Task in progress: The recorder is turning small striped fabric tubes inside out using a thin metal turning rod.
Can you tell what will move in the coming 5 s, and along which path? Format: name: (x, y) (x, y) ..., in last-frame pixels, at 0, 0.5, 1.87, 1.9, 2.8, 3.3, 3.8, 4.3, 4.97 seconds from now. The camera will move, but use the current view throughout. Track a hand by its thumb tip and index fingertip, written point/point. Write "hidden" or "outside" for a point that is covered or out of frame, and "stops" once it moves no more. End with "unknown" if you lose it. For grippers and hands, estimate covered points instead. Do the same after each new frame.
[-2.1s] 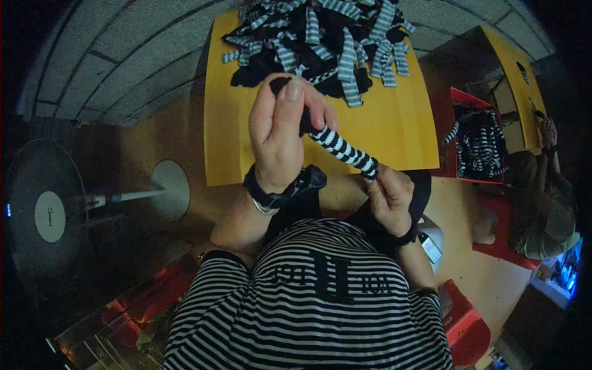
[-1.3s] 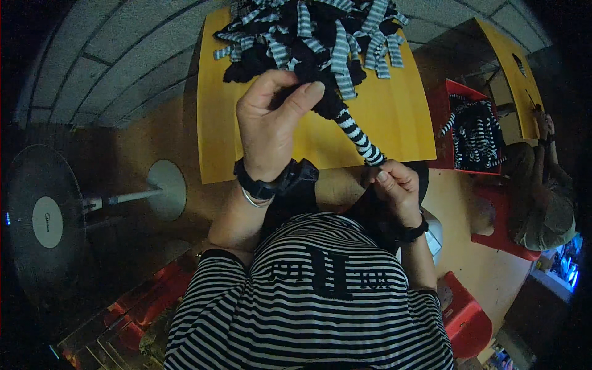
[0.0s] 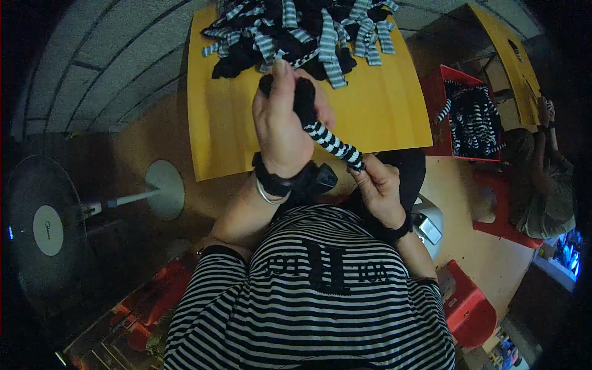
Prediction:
black-and-white striped fabric tube with black end: (317, 132) (321, 132) (397, 107) (412, 102) hidden hidden hidden hidden hidden
black-and-white striped fabric tube with black end: (302, 59) (302, 59) (302, 59) (302, 59) (316, 115) (318, 113) (329, 115) (321, 118) (311, 127)
thin metal turning rod: hidden hidden (409, 87) (425, 81) (370, 87) (345, 86) (343, 95) (307, 93) (318, 90)
left hand: (276, 69)/(312, 92) (296, 85)/(325, 107) (293, 85)/(295, 75) (294, 82)/(291, 70) (301, 119)/(302, 120) (318, 132)/(312, 125) (314, 139)/(313, 135) (311, 140)/(312, 137) (304, 128)/(308, 124)
right hand: (354, 167)/(355, 171) (347, 156)/(344, 173) (409, 124)/(408, 117) (423, 120)/(423, 113) (354, 124)/(345, 121) (333, 129)/(332, 127) (326, 133)/(322, 134) (321, 142)/(328, 135) (316, 128)/(315, 134)

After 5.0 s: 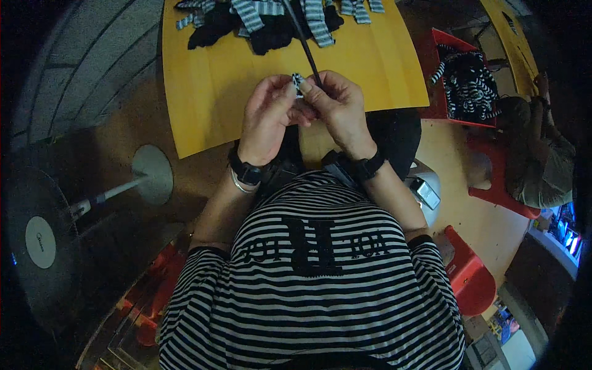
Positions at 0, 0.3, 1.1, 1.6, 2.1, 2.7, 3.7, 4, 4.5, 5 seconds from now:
black-and-white striped fabric tube with black end: (298, 85) (290, 89) (303, 83) (303, 90) (307, 91) (314, 107) (316, 104) (327, 113) (327, 95) (303, 94)
thin metal turning rod: (304, 44) (306, 48) (301, 50) (312, 49) (315, 50) (319, 50) (328, 53) (321, 56) (356, 51) (324, 49)
left hand: (290, 86)/(294, 82) (290, 94)/(291, 90) (288, 95)/(284, 92) (296, 98)/(290, 96) (308, 97)/(298, 93) (301, 108)/(290, 108) (305, 106)/(293, 103) (315, 116)/(303, 111) (298, 83)/(294, 84) (292, 77)/(315, 89)
right hand: (304, 85)/(303, 92) (301, 88)/(297, 90) (308, 90)/(308, 93) (312, 89)/(309, 93) (315, 86)/(310, 91) (317, 91)/(316, 95) (325, 93)/(325, 95) (326, 96)/(321, 99) (339, 87)/(334, 84) (330, 82)/(325, 75)

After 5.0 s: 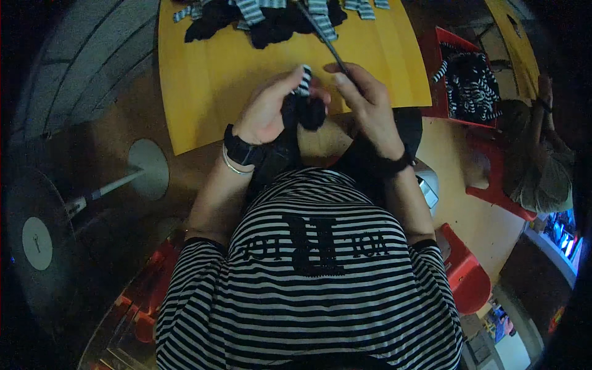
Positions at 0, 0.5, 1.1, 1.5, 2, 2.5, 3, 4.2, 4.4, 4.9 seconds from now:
black-and-white striped fabric tube with black end: (305, 91) (257, 57) (258, 48) (249, 34) (236, 33) (233, 32) (221, 28) (193, 24) (210, 20) (208, 12)
thin metal turning rod: (328, 44) (308, 99) (303, 89) (293, 85) (283, 76) (285, 88) (281, 80) (299, 86) (298, 83) (287, 80)
left hand: (294, 73)/(317, 86) (223, 42)/(258, 34) (235, 39)/(274, 36) (246, 36)/(275, 37) (194, 14)/(231, 11) (212, 10)/(249, 17) (213, 18)/(266, 44) (188, 27)/(219, 22) (202, 24)/(237, 20) (209, 22)/(249, 24)
right hand: (333, 79)/(329, 72) (350, 135)/(344, 121) (342, 130)/(335, 121) (315, 122)/(310, 122) (320, 120)/(315, 123) (311, 129)/(308, 118) (308, 120)/(307, 112) (343, 133)/(335, 131) (339, 126)/(332, 122) (326, 119)/(320, 115)

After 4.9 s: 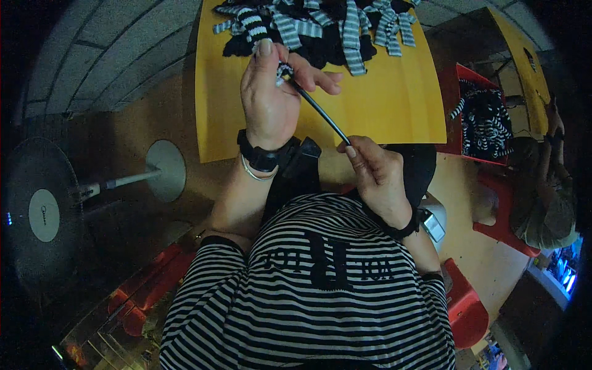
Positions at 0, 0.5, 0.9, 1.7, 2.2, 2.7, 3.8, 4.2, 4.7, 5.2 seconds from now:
black-and-white striped fabric tube with black end: (258, 37) (259, 42) (280, 50) (303, 81) (285, 85) (295, 96) (299, 96) (298, 91) (314, 79) (311, 82)
left hand: (258, 47)/(293, 55) (275, 58)/(324, 81) (313, 82)/(342, 96) (304, 73)/(324, 88) (238, 57)/(284, 64) (273, 54)/(296, 98) (246, 50)/(271, 49) (238, 52)/(249, 47) (284, 70)/(287, 66) (273, 58)/(270, 46)
right hand: (350, 150)/(345, 146) (329, 136)/(330, 130) (327, 118)/(326, 116) (337, 133)/(333, 130) (347, 142)/(347, 138) (334, 136)/(334, 134) (343, 141)/(341, 141) (349, 148)/(344, 153) (342, 134)/(332, 145) (359, 140)/(354, 146)

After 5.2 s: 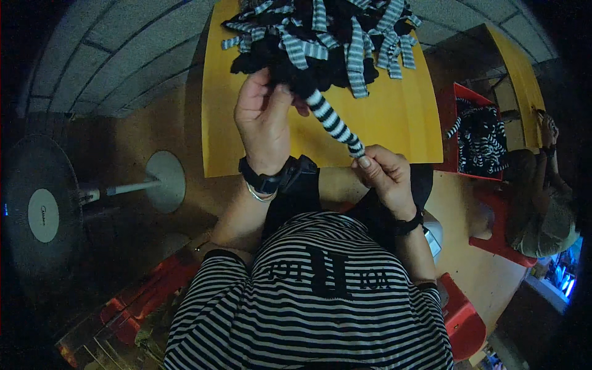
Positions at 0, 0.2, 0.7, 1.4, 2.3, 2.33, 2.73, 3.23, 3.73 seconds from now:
black-and-white striped fabric tube with black end: (320, 106) (332, 107) (323, 111) (332, 115) (330, 114) (332, 114) (281, 116) (338, 141) (453, 115)
thin metal turning rod: hidden hidden hidden hidden hidden hidden (349, 179) (324, 117) (451, 95)
left hand: (286, 82)/(283, 69) (297, 92)/(294, 80) (282, 82)/(285, 64) (296, 91)/(317, 80) (307, 94)/(306, 83) (305, 91)/(304, 80) (270, 74)/(275, 65) (325, 111)/(334, 102) (316, 114)/(320, 112)
right hand: (362, 162)/(356, 167) (362, 156)/(356, 161) (353, 158)/(349, 157) (351, 159)/(346, 154) (344, 158)/(333, 163) (345, 160)/(335, 165) (376, 197)/(378, 200) (341, 169)/(348, 149) (452, 132)/(452, 127)

